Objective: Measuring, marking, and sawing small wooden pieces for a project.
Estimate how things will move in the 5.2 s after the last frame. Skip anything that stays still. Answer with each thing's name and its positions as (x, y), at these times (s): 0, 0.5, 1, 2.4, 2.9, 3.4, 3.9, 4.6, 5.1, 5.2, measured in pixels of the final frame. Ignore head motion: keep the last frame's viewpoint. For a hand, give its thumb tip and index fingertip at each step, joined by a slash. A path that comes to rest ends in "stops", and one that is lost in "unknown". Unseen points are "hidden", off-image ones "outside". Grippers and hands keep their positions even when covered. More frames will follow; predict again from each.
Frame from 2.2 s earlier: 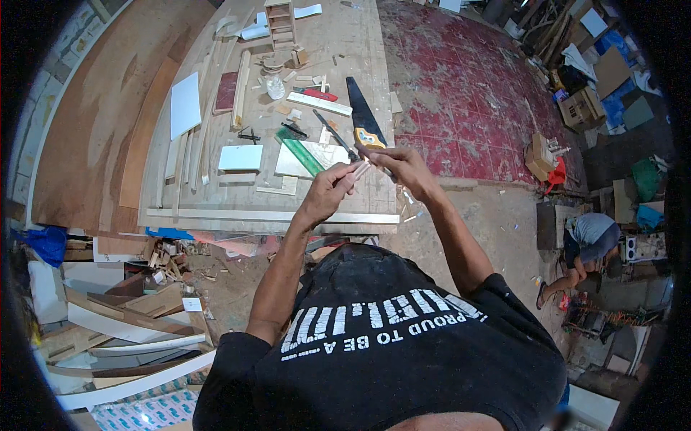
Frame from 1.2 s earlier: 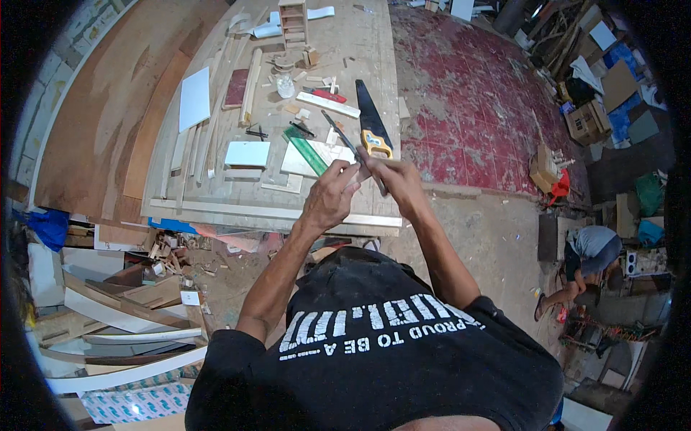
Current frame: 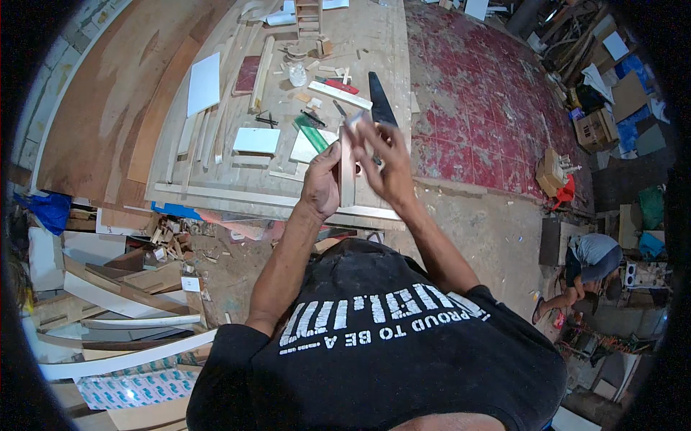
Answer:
short pale wooden strip: (347, 167) (339, 139) (329, 143) (354, 142) (336, 149) (344, 164) (355, 162) (340, 152) stops
piece of dark sandpaper: (357, 129) (358, 171) (354, 177) (381, 149) (396, 162) (359, 154) (371, 149) (368, 161) (369, 159) (370, 154)
small square wooden block: (360, 119) (358, 139) (356, 159) (391, 146) (373, 144) (356, 142) (374, 133) hidden hidden hidden
left hand: (337, 148)/(354, 142) (319, 130)/(339, 127) (314, 127)/(332, 123) (337, 126)/(329, 127) (316, 133)/(318, 130) (358, 150)/(357, 143) (355, 145)/(365, 141) (307, 118)/(320, 136) (316, 120)/(317, 135) (319, 120)/(317, 135)
right hand: (359, 161)/(363, 134) (355, 193)/(355, 170) (357, 198)/(361, 169) (385, 157)/(396, 138) (401, 164)/(397, 152) (364, 163)/(364, 155) (366, 161)/(375, 147) (371, 163)/(365, 160) (373, 157)/(362, 153) (374, 157)/(362, 155)

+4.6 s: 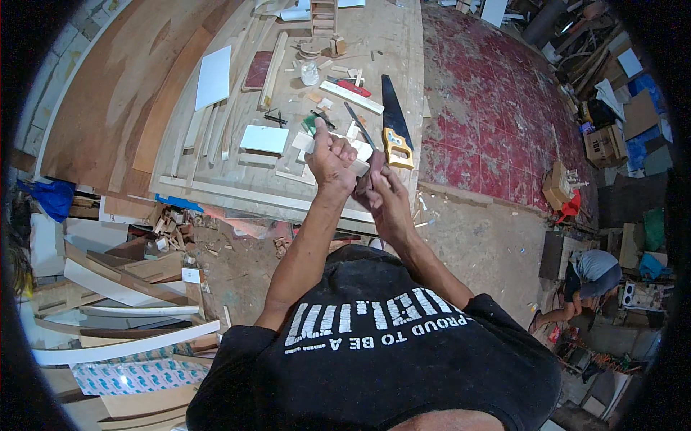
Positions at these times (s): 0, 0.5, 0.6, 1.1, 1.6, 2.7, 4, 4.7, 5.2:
short pale wooden strip: (348, 159) (345, 157) (349, 158) (334, 158) (341, 152) (347, 146) (349, 154) (355, 185) (310, 222)
piece of dark sandpaper: (376, 170) (377, 169) (378, 164) (361, 188) (365, 165) (376, 160) (384, 159) (393, 150) (377, 227)
small square wooden block: hidden hidden hidden hidden hidden hidden (383, 140) (401, 142) (376, 208)
left hand: (316, 122)/(328, 142) (325, 126)/(325, 141) (328, 127)/(326, 142) (338, 142)/(329, 154) (297, 118)/(312, 130) (304, 117)/(321, 136) (312, 122)/(330, 141) (370, 186)/(373, 170) (313, 202)/(311, 188)
right hand: (379, 172)/(373, 168) (382, 167)/(370, 162) (383, 168)/(370, 164) (377, 162)/(356, 168) (368, 165)/(366, 149) (378, 159)/(381, 144) (385, 164)/(387, 151) (394, 165)/(389, 144) (389, 200)/(388, 188)

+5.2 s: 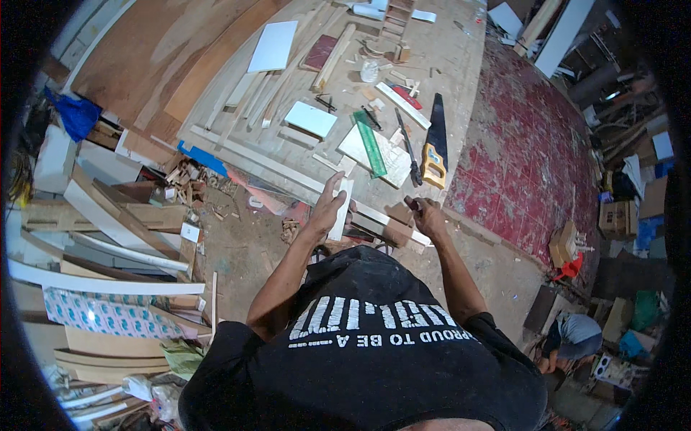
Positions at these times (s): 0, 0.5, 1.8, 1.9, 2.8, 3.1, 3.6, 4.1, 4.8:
short pale wooden strip: (340, 209) (313, 208) (302, 173) (300, 166) (306, 143) stops
piece of dark sandpaper: (396, 233) (402, 207) stops
small square wooden block: (401, 214) (411, 198) stops
left hand: (349, 191)/(349, 177) (301, 190)/(300, 188) (283, 170)/(283, 165) (284, 162)/(284, 158) (290, 138)/(287, 137) (292, 140)/(290, 137) (291, 140)/(290, 137) (272, 151)/(272, 142) (298, 143)/(304, 134)
right hand: (415, 210)/(416, 199) (331, 234)/(325, 216) (319, 183)/(321, 180) (317, 179)/(320, 175) (319, 153)/(328, 148) (318, 153)/(327, 148) (318, 154)/(329, 152) (340, 186)/(348, 182) (349, 234)/(356, 232)

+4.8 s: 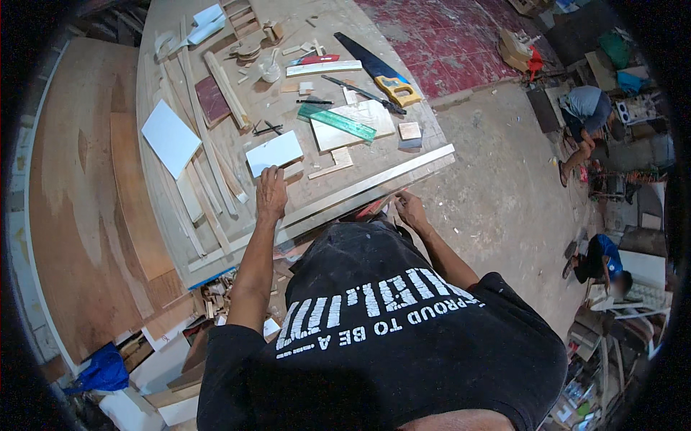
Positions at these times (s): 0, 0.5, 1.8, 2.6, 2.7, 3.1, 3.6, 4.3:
short pale wooden strip: (289, 170) (289, 170) (308, 187) (446, 165) (446, 161) (443, 159) stops
left hand: (284, 183)/(281, 171) (277, 183)/(282, 172) (297, 187)/(287, 180) (372, 192)/(372, 186) (371, 191)/(371, 184) (371, 189)/(370, 183) (371, 189)/(369, 185) (366, 192)/(364, 187)
right hand: (395, 202)/(396, 195) (412, 223)/(413, 216) (325, 200)/(322, 192) (453, 168)/(454, 163) (453, 164)/(453, 159) (451, 161)/(449, 156) (448, 161)/(451, 157) (446, 163)/(448, 160)

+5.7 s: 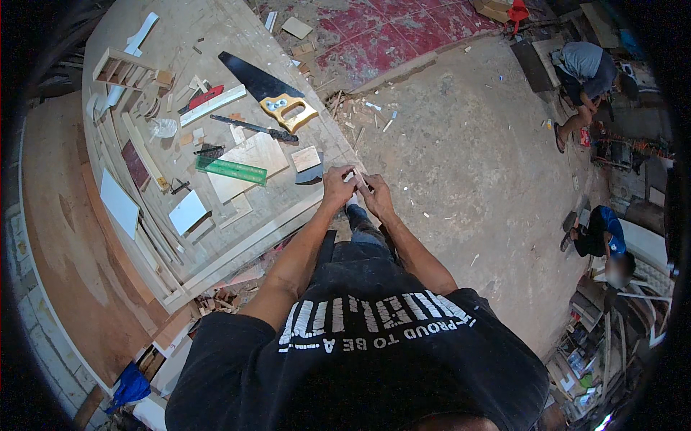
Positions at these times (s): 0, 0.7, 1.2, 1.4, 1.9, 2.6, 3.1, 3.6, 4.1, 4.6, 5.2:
short pale wooden strip: (361, 181) (373, 178) (370, 179) (365, 178) (370, 174) (365, 173) (364, 172) (379, 173) (355, 176) stops
right hand: (359, 184)/(360, 175) (374, 182)/(373, 174) (369, 184)/(369, 173) (366, 183)/(366, 172) (369, 180)/(367, 171) (368, 180)/(361, 163) (367, 181)/(360, 163) (374, 179)/(376, 167) (356, 178)/(354, 176) stops

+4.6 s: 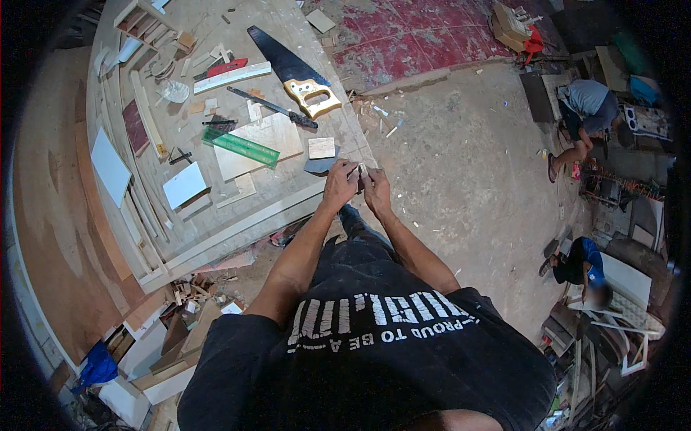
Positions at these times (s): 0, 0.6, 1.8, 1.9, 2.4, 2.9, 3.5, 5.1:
short pale wooden strip: (364, 173) (364, 172) (374, 192) (374, 193) (374, 196) (373, 196) (371, 190) (384, 192)
small square wooden block: (322, 148) (322, 148) (322, 149) (320, 149) (369, 168) (366, 167) (372, 158) (344, 132)
left hand: (357, 173)/(357, 163) (363, 168)/(360, 162) (365, 171)/(360, 164) (363, 172)/(358, 169) (360, 168)/(359, 165) (360, 170)/(360, 172) (361, 169)/(361, 163) (382, 170)/(370, 163)
right hand: (365, 173)/(363, 173) (364, 173)/(362, 172) (333, 150)/(332, 140) (332, 149)/(332, 139) (370, 169)/(381, 170) (366, 174)/(367, 177) (376, 163)/(376, 163) (385, 146)/(382, 149)

